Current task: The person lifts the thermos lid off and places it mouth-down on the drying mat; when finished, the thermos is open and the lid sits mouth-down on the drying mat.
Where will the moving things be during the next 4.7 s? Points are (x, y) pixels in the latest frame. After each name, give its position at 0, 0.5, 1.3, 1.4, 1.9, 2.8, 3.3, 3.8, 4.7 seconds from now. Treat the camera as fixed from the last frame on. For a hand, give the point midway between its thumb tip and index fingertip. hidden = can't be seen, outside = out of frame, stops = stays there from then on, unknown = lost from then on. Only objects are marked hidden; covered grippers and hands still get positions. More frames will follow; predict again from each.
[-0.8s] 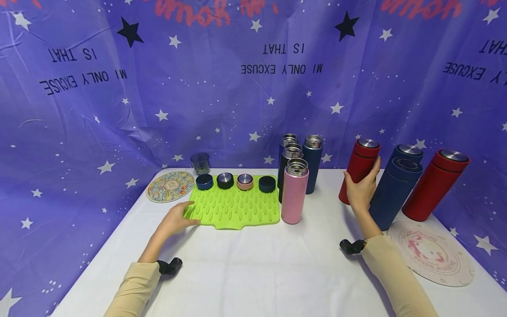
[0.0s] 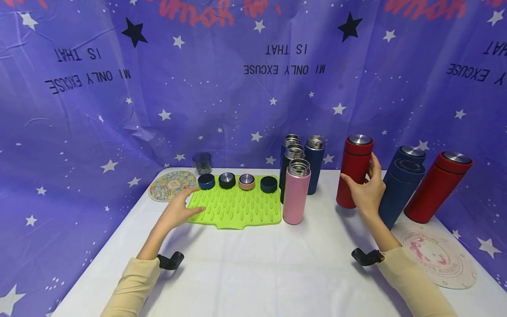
red thermos body: (353, 175) (344, 191) (300, 205) (297, 206) (294, 216) (295, 212) (303, 204) stops
red lid with steel top: (359, 144) (346, 151) (273, 177) (267, 183) (261, 207) (257, 207) (258, 198) (261, 204) (256, 199)
left hand: (200, 198) (223, 182) (255, 187) (256, 189) (266, 210) (261, 210) (263, 201) (263, 207) (260, 201)
right hand: (357, 163) (347, 176) (294, 197) (289, 201) (285, 215) (286, 214) (287, 208) stops

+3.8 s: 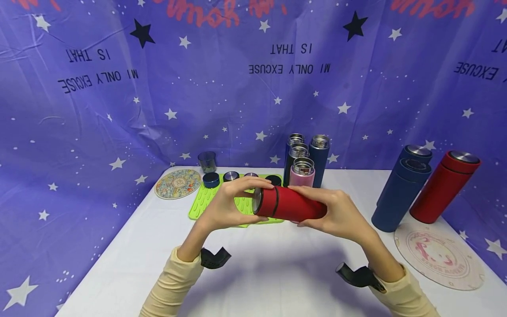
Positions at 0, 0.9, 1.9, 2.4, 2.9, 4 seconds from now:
red thermos body: (303, 207) (305, 205) (303, 206) (310, 200) (303, 204) (304, 203)
left hand: (267, 205) (264, 199) (266, 201) (265, 194) (267, 201) (267, 198)

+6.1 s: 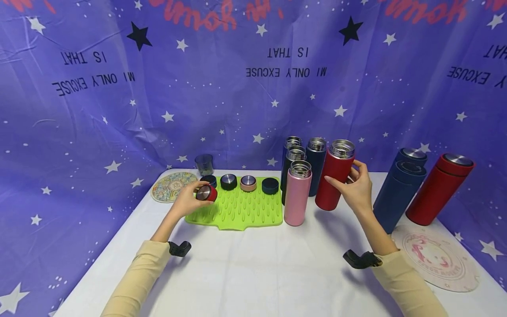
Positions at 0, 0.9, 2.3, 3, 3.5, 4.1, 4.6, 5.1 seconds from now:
red thermos body: (334, 175) (324, 179) (320, 179) stops
red lid with steel top: (207, 194) (201, 200) stops
blue thermos body: (394, 202) (394, 202) (394, 202) (394, 202) (394, 202) (392, 201) (391, 202) (374, 203)
blue lid with dark top: (409, 173) (409, 173) (409, 173) (409, 173) (409, 173) (410, 172) (409, 172) (389, 168)
left hand: (208, 194) (202, 199) (223, 218) unknown
right hand: (338, 167) (328, 173) (331, 184) (387, 191) (414, 194) (400, 194) (400, 193) (378, 194)

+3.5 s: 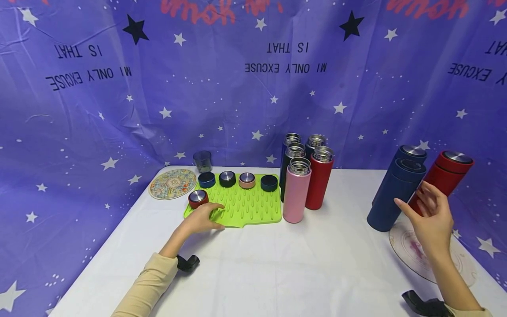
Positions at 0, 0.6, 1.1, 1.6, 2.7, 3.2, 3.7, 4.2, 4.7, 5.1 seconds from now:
blue thermos body: (391, 199) (391, 199) (390, 200) (374, 201) (292, 207) (292, 213) (297, 211) (304, 207) stops
blue lid with dark top: (409, 170) (409, 170) (409, 170) (389, 166) (268, 191) (262, 204) (261, 204) (265, 198) (264, 197) (265, 203)
left hand: (222, 218) (222, 219) (223, 217) (230, 201) (259, 194) (266, 207) (263, 207) (265, 201) (265, 200) (267, 205)
right hand: (413, 192) (400, 191) (399, 190) (378, 192) (288, 210) (287, 215) (290, 214) (292, 210) stops

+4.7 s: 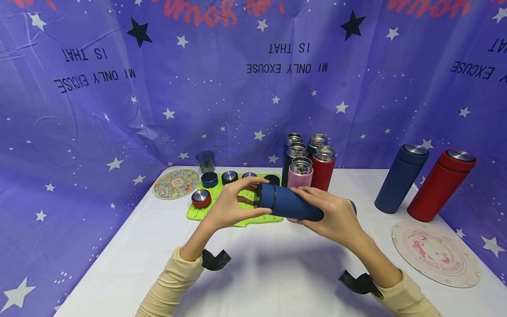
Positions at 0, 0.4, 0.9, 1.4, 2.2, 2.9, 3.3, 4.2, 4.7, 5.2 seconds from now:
blue thermos body: (306, 205) (303, 207) (309, 203) (303, 207) (304, 208) (309, 202) (304, 206) (301, 196) (324, 200) (338, 198)
blue lid with dark top: (265, 196) (267, 202) (267, 196) (266, 200) (266, 202) (266, 194) (266, 201) (252, 185) (232, 189) (227, 194)
left hand: (267, 199) (269, 204) (267, 198) (269, 203) (268, 204) (266, 196) (268, 202) (252, 185) (235, 190) (230, 195)
right hand: (295, 208) (297, 211) (297, 207) (296, 210) (297, 211) (297, 205) (298, 209) (305, 200) (323, 199) (338, 193)

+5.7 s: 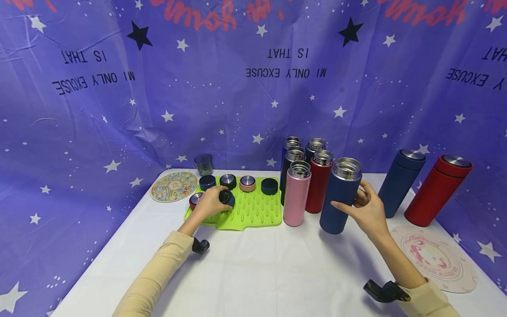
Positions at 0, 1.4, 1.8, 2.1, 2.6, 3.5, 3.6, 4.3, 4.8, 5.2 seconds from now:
blue thermos body: (340, 196) (322, 200) stops
blue thermos with steel-topped lid: (399, 183) (399, 183) (399, 183) (399, 183) (399, 183) (397, 183) (397, 183) (392, 191) (349, 206) (308, 206)
left hand: (228, 199) (217, 214) (216, 219) (216, 219) (216, 220) (216, 220) (216, 220) (229, 207) (253, 199) (266, 195)
right hand: (342, 191) (324, 193) (332, 196) (354, 195) (407, 181) (402, 178) (401, 178) (395, 186) (348, 203) (309, 208)

